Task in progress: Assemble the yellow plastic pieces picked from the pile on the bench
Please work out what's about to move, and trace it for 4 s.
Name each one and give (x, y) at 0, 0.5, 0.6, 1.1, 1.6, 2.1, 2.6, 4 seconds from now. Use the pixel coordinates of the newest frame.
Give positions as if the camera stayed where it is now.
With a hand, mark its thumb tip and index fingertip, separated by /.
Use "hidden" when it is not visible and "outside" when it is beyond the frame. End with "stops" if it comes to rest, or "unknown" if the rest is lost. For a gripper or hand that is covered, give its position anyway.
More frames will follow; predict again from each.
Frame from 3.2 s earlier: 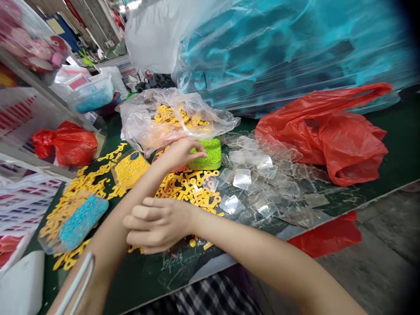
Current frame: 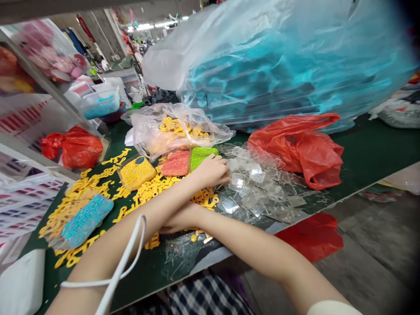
clear plastic cover: hidden (177, 176) (166, 180) (145, 211) (147, 223) (150, 235) (152, 240) (153, 239)
left hand: (231, 181)/(224, 176) (173, 173)/(176, 182) (157, 182)/(162, 190) (146, 213)/(151, 222) (159, 234)/(159, 231) (147, 248)/(154, 232) (147, 249)/(154, 233) (151, 251)/(152, 235)
right hand: (158, 233)/(149, 225) (162, 201)/(164, 206) (162, 200)/(160, 206) (135, 213)/(156, 215) (133, 223)/(147, 224) (140, 241)/(145, 228) (153, 254)/(160, 233) (159, 248)/(160, 235)

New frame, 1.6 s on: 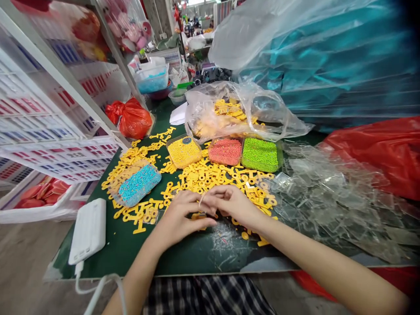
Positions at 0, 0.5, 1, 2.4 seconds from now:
clear plastic cover: (205, 204) (203, 216) (199, 221) (202, 221)
left hand: (216, 218)/(213, 215) (199, 228)/(205, 214) (195, 228)/(202, 214) (201, 232)/(201, 216)
right hand: (201, 200)/(206, 205) (196, 220)/(197, 207) (201, 235)/(206, 216) (209, 231)/(209, 219)

